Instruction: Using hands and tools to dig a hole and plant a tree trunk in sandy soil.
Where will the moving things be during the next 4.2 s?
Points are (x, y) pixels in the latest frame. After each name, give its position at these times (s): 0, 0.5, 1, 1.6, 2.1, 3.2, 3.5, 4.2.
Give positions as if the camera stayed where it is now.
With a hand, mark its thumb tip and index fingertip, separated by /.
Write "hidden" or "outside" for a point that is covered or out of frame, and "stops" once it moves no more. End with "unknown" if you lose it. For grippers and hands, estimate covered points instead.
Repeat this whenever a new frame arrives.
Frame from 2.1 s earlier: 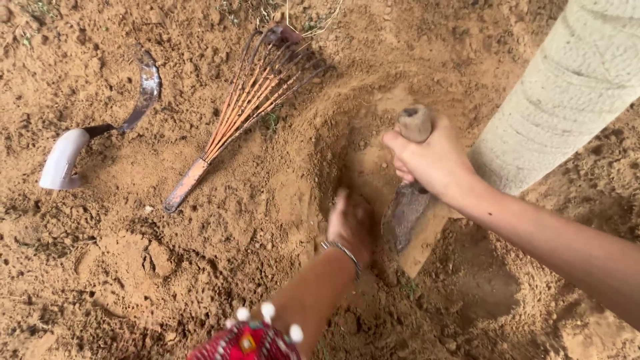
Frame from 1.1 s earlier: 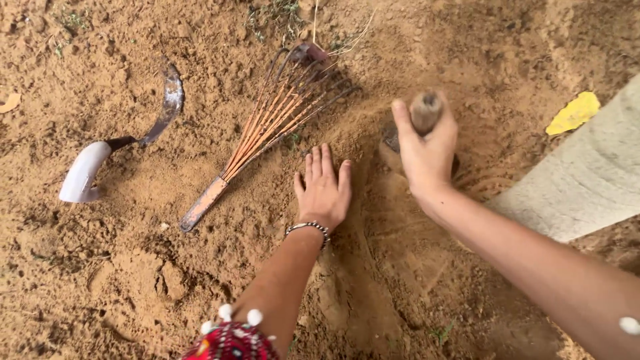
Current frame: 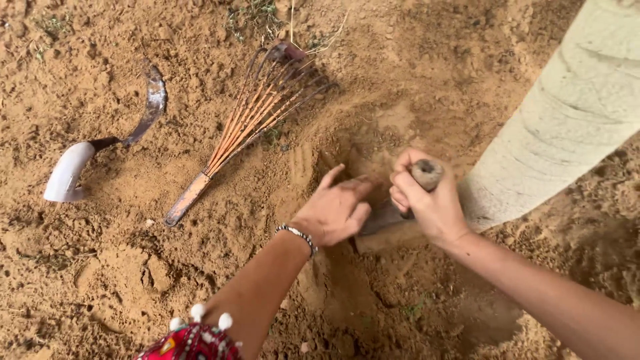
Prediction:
left hand: (365, 206)/(371, 181) (367, 186)/(361, 191) (416, 210)/(399, 209) (482, 261)/(463, 257) (458, 245)/(440, 235) (521, 279)/(495, 275) (549, 283)/(515, 285) (506, 249)/(479, 253)
right hand: (395, 174)/(403, 185) (414, 207)/(419, 222) (482, 229)/(490, 253) (612, 228)/(610, 258) (603, 224)/(607, 248) outside outside outside

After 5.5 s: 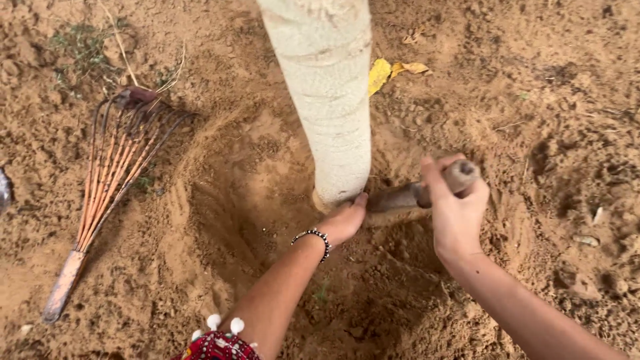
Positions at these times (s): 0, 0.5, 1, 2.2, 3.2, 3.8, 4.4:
left hand: (363, 195)/(355, 200) (349, 217)/(346, 225) (357, 223)/(357, 240) (355, 208)/(349, 214) (347, 207)/(348, 207) (336, 203)/(340, 203) (326, 195)/(326, 199)
right hand: (431, 164)/(436, 174) (388, 202)/(397, 221) (408, 193)/(405, 204) (417, 158)/(419, 175) (418, 146)/(416, 163) (364, 187)/(377, 202) (330, 195)/(342, 217)

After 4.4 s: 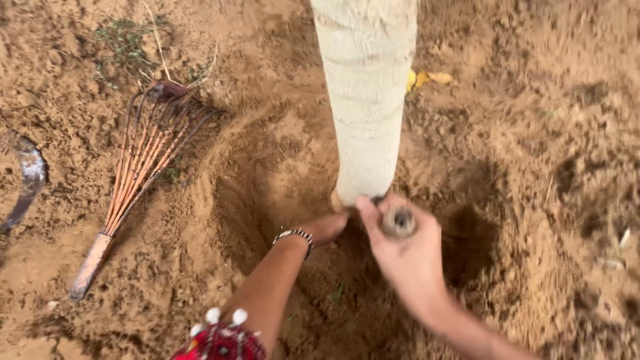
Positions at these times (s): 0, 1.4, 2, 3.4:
left hand: (352, 207)/(349, 210) (315, 228)/(320, 220) (313, 241)/(310, 241) (270, 219)/(255, 242)
right hand: (362, 209)/(373, 233) (315, 201)/(331, 213) (300, 215)/(321, 233) (269, 222)/(298, 246)

